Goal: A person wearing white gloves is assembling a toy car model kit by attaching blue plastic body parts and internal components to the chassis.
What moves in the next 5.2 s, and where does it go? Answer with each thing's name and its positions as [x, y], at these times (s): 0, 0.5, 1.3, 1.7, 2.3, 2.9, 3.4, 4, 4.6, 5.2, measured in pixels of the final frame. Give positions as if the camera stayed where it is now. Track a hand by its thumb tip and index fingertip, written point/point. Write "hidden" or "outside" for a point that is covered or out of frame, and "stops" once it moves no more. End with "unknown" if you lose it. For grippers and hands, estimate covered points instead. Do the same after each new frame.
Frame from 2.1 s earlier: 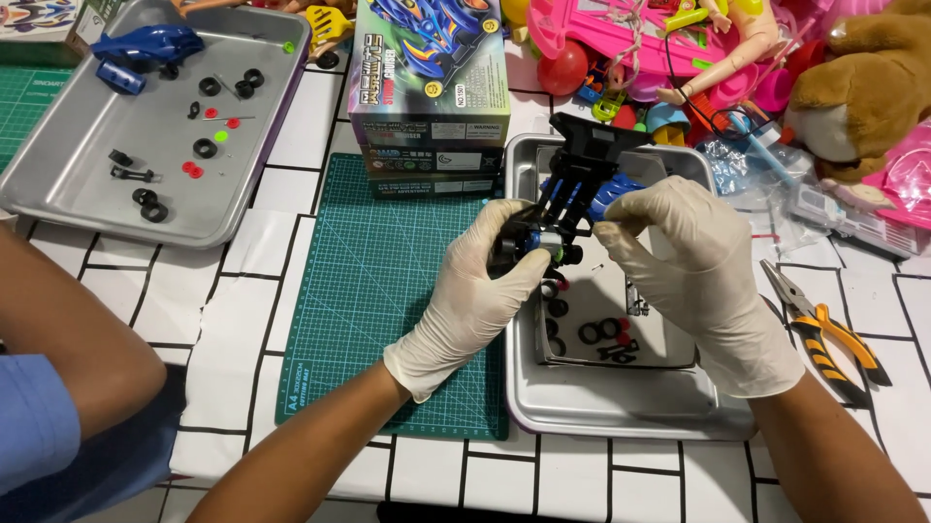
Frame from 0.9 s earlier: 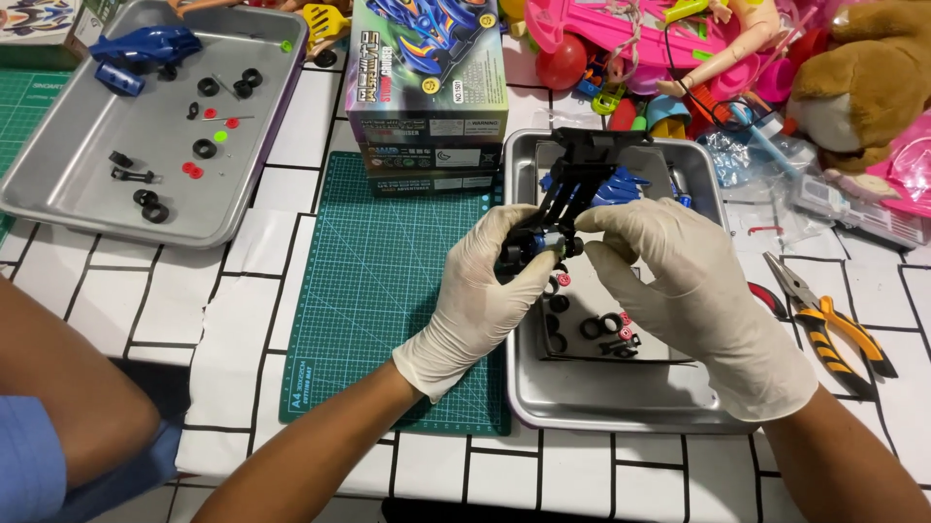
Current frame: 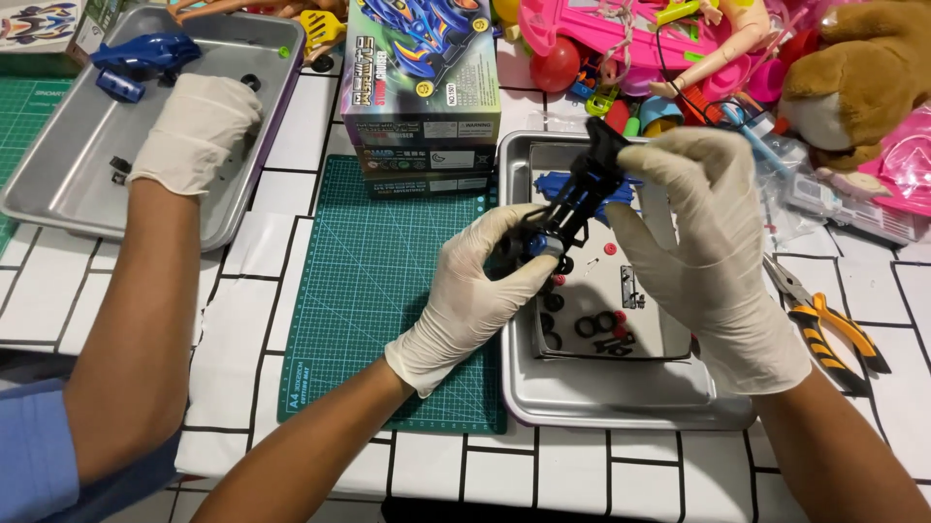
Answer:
black toy car chassis: [572, 203] [584, 215] [576, 222] [546, 199] [527, 212] [565, 215] [667, 188] [656, 196] [657, 193] [652, 199]
black plastic wheel hub: [553, 301] [553, 301] [553, 301] [553, 301] [606, 257] [703, 176] [776, 142] [735, 159] [732, 162] [725, 158]
left hand: [548, 258]/[548, 210] [540, 244]/[515, 184] [553, 250]/[529, 189] [518, 224]/[484, 184] [513, 210]/[499, 174] [574, 160]/[552, 114] [682, 108]/[688, 66] [645, 137]/[635, 111] [649, 144]/[629, 108] [638, 156]/[609, 104]
right hand: [616, 200]/[629, 149] [616, 206]/[646, 149] [605, 219]/[625, 128] [650, 195]/[667, 148] [546, 312]/[546, 280] [684, 199]/[698, 151] [755, 158]/[792, 101] [715, 175]/[775, 135] [720, 168]/[769, 138] [725, 178]/[758, 129]

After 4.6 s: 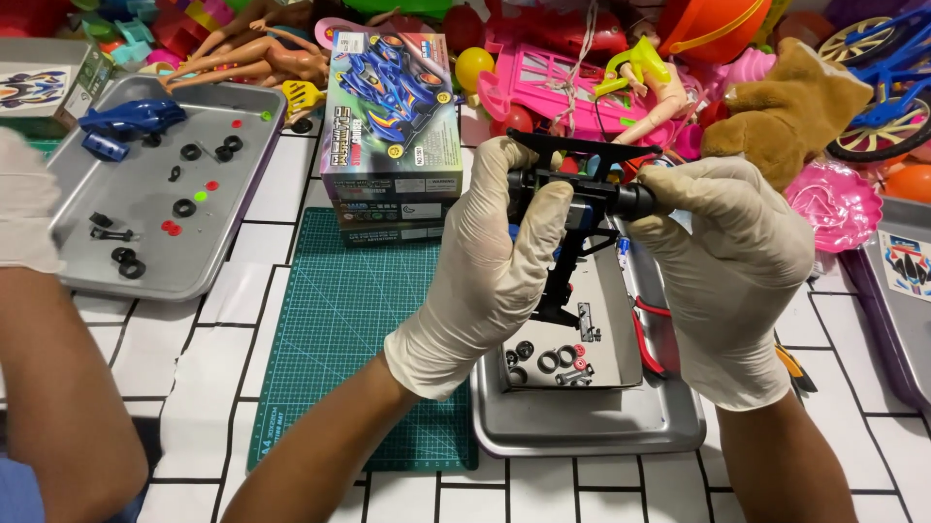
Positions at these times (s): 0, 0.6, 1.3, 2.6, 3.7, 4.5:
black toy car chassis: [570, 225] [570, 230] [586, 223] [587, 220] [579, 235] [435, 56]
black plastic wheel hub: [633, 200] [626, 198] [629, 180] [617, 182] hidden [482, 114]
left hand: [557, 186]/[545, 159] [555, 196]/[531, 156] [592, 247]/[573, 232] [587, 248]/[573, 208] [562, 220]/[579, 168] [439, 119]/[421, 55]
right hand: [625, 205]/[656, 182] [626, 213]/[648, 175] [622, 194]/[645, 158] [624, 186]/[624, 170] [606, 193]/[609, 153] [546, 366]/[559, 358]

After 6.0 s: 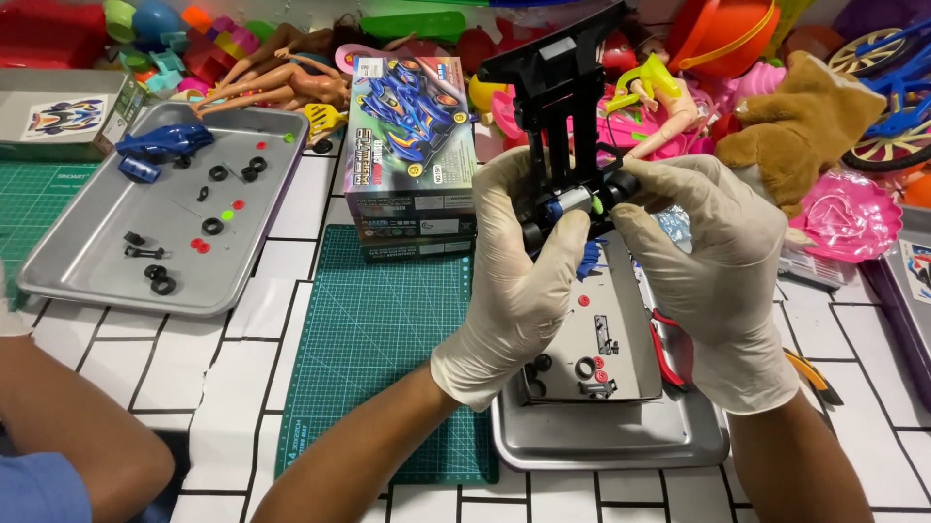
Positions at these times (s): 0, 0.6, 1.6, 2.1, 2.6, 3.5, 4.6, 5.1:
black toy car chassis: [561, 131] [566, 136] [568, 162] [574, 164] [574, 166] [579, 171] [580, 177] [573, 179]
left hand: [574, 215]/[542, 152] [574, 220]/[545, 163] [572, 237]/[549, 193] [578, 243]/[554, 193] [576, 243]/[555, 187] [575, 239]/[545, 195] [576, 244]/[564, 188] [575, 246]/[546, 198]
right hand: [618, 197]/[629, 161] [616, 190]/[624, 163] [614, 206]/[636, 175] [610, 206]/[634, 172] [615, 206]/[638, 160] [612, 203]/[628, 178] [620, 204]/[628, 182] [615, 208]/[615, 187]

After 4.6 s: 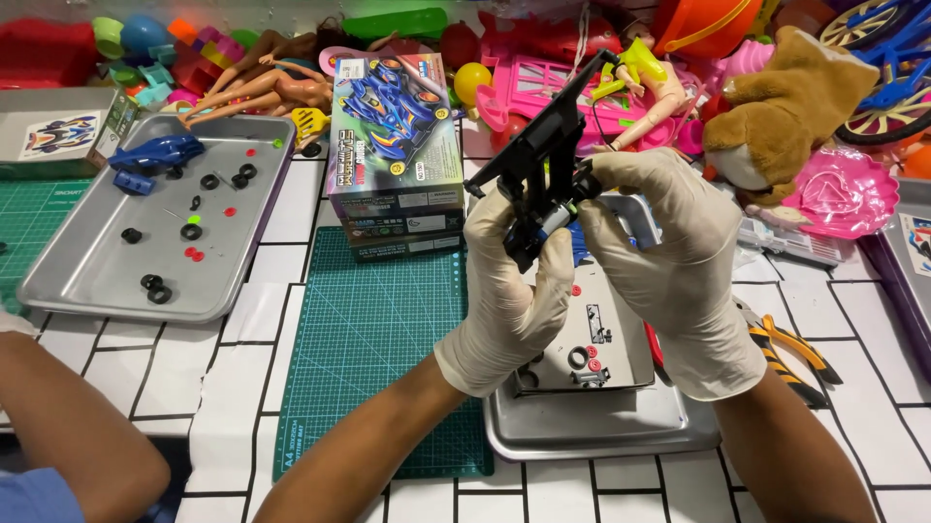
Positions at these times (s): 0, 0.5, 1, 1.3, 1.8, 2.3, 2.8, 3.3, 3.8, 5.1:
black toy car chassis: [547, 167] [543, 169] [506, 126] [587, 159] [540, 190] [460, 279] [459, 297] [457, 307] [456, 312] [460, 325]
black plastic wheel hub: [585, 182] [573, 179] [563, 176] [565, 207] [567, 253] hidden hidden hidden hidden hidden
black rubber tire: [588, 179] [580, 184] [564, 176] [566, 207] [569, 253] hidden hidden hidden hidden hidden
tiny metal pin: hidden hidden [561, 303] [561, 303] [561, 303] [561, 303] [561, 303] [549, 299] hidden [459, 299]
left hand: [548, 234]/[531, 179] [550, 237]/[515, 190] [522, 189]/[491, 124] [576, 219]/[574, 152] [536, 227]/[526, 181] [462, 293]/[454, 251] [451, 302]/[449, 264] [442, 294]/[443, 268] [445, 301]/[441, 271] [462, 308]/[464, 309]
right hand: [594, 192]/[597, 169] [588, 196]/[583, 175] [614, 182]/[620, 133] [602, 198]/[624, 155] [631, 221]/[630, 183] [585, 319]/[578, 309] [603, 328]/[609, 315] [567, 314]/[562, 305] [565, 304]/[559, 301] [472, 294]/[458, 295]

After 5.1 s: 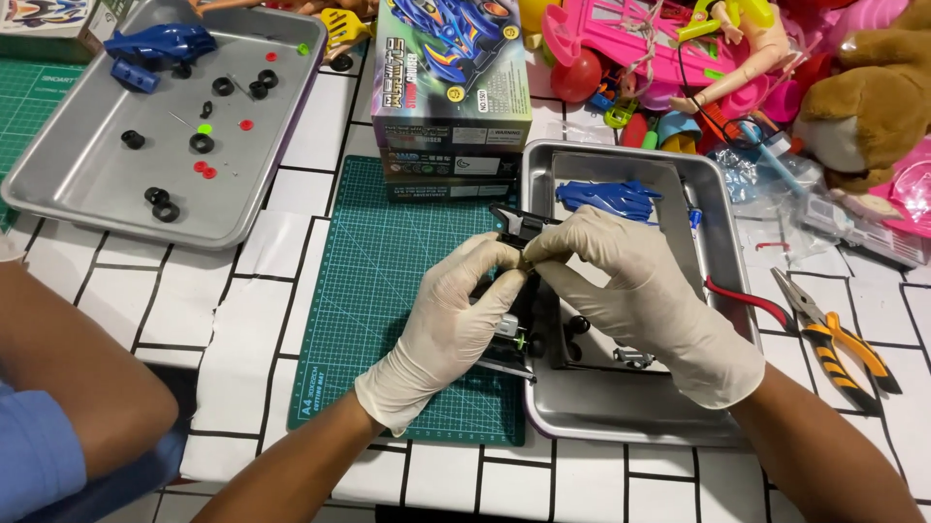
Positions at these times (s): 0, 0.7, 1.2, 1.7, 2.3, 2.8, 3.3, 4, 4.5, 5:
black toy car chassis: [516, 291] [529, 302] [526, 310] [521, 313] [517, 316] [519, 314] [523, 320] [530, 322] stops
black plastic wheel hub: hidden [564, 351] [563, 352] [559, 353] [551, 358] [550, 356] [552, 366] [557, 367] stops
black rubber tire: hidden [565, 351] [565, 352] [561, 353] [553, 358] [550, 356] [553, 366] [558, 367] stops
small black rectangular cover clip: hidden hidden hidden hidden hidden hidden [651, 298] [642, 266] [646, 269] [636, 273]
left hand: [521, 272]/[523, 273] [505, 282]/[503, 236] [509, 277]/[497, 245] [500, 269]/[489, 233] [501, 270]/[493, 234] [501, 272]/[496, 236] [509, 288]/[507, 228] [511, 300]/[509, 221] [518, 312]/[508, 221] [521, 298]/[532, 230]
right hand: [537, 257]/[524, 257] [552, 241]/[547, 252] [543, 252]/[545, 262] [541, 272]/[533, 266] [543, 274]/[529, 269] [608, 262]/[608, 254] [648, 307]/[666, 301] [654, 267]/[633, 264] [671, 304]/[685, 298] [655, 292]/[652, 281]

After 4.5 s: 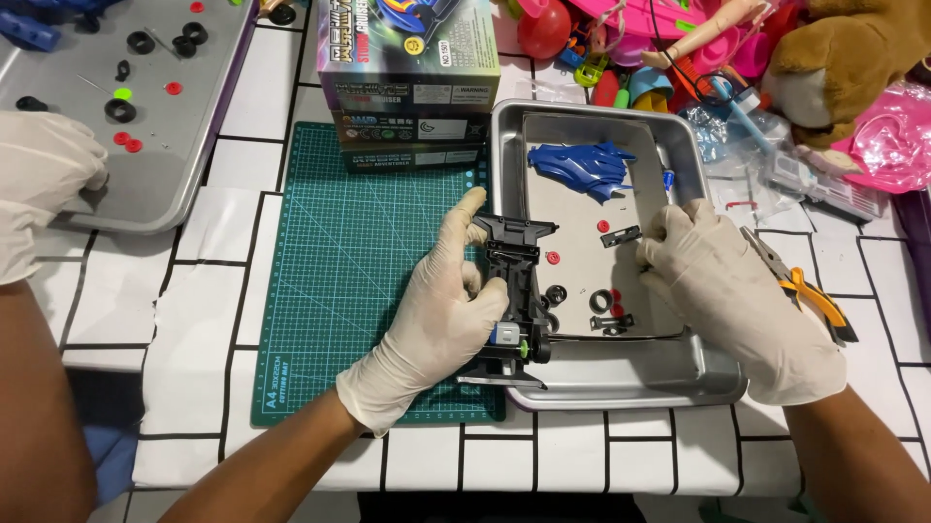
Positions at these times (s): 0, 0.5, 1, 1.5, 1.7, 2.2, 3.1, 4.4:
small black rectangular cover clip: [621, 235] [613, 240] [514, 256] [508, 258] hidden hidden hidden [522, 251]
left hand: [494, 287]/[480, 190] [497, 272]/[506, 199] [490, 261]/[502, 221] [495, 260]/[502, 224] [496, 260]/[503, 221] [493, 262]/[502, 220] [491, 261]/[499, 215] [501, 253]/[491, 259]
right hand: [646, 270]/[659, 263] [633, 259]/[630, 247] [532, 257]/[519, 254] [531, 262]/[510, 246] [532, 264]/[511, 250] [528, 262]/[508, 260] [563, 253]/[518, 252] [528, 260]/[529, 236]

